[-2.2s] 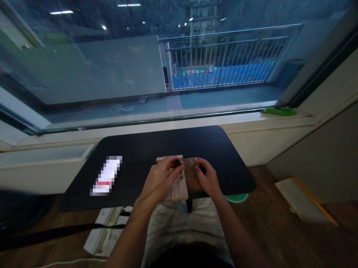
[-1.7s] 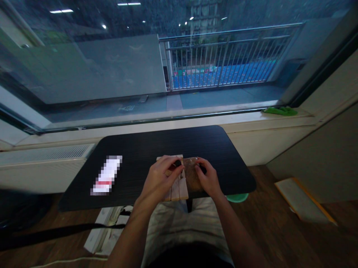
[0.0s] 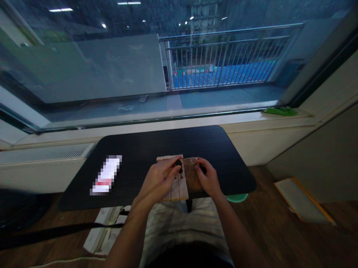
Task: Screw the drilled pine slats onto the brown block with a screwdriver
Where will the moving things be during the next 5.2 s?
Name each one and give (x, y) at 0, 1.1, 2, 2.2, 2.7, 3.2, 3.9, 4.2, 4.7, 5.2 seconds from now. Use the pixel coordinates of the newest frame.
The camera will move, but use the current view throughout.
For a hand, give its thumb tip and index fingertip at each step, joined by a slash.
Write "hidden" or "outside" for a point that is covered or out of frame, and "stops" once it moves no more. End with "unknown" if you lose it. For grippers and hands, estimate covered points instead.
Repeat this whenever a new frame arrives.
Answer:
left hand: (179, 166)/(184, 157) (181, 168)/(180, 164) (179, 168)/(181, 162) (178, 167)/(181, 159) (180, 168)/(183, 159) (181, 167)/(179, 164) (181, 167)/(182, 161) (180, 167)/(183, 160) (180, 167)/(184, 159) (178, 168)/(183, 157)

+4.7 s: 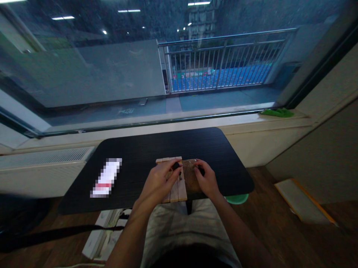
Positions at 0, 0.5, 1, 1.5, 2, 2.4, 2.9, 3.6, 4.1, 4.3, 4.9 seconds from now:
left hand: (179, 169)/(182, 160) (177, 170)/(182, 159) (181, 170)/(182, 160) (179, 170)/(176, 167) (178, 171)/(177, 168) (178, 170)/(177, 166) (178, 170)/(179, 164) (178, 170)/(179, 162) (178, 169)/(181, 160) (177, 169)/(181, 160) (177, 170)/(181, 155)

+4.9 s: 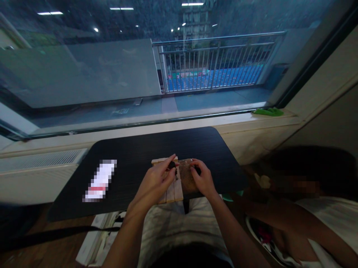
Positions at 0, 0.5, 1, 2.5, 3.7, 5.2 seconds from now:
left hand: (173, 169)/(177, 155) (177, 167)/(178, 161) (177, 167)/(174, 163) (175, 168)/(176, 162) (173, 167)/(178, 158) (176, 166)/(173, 164)

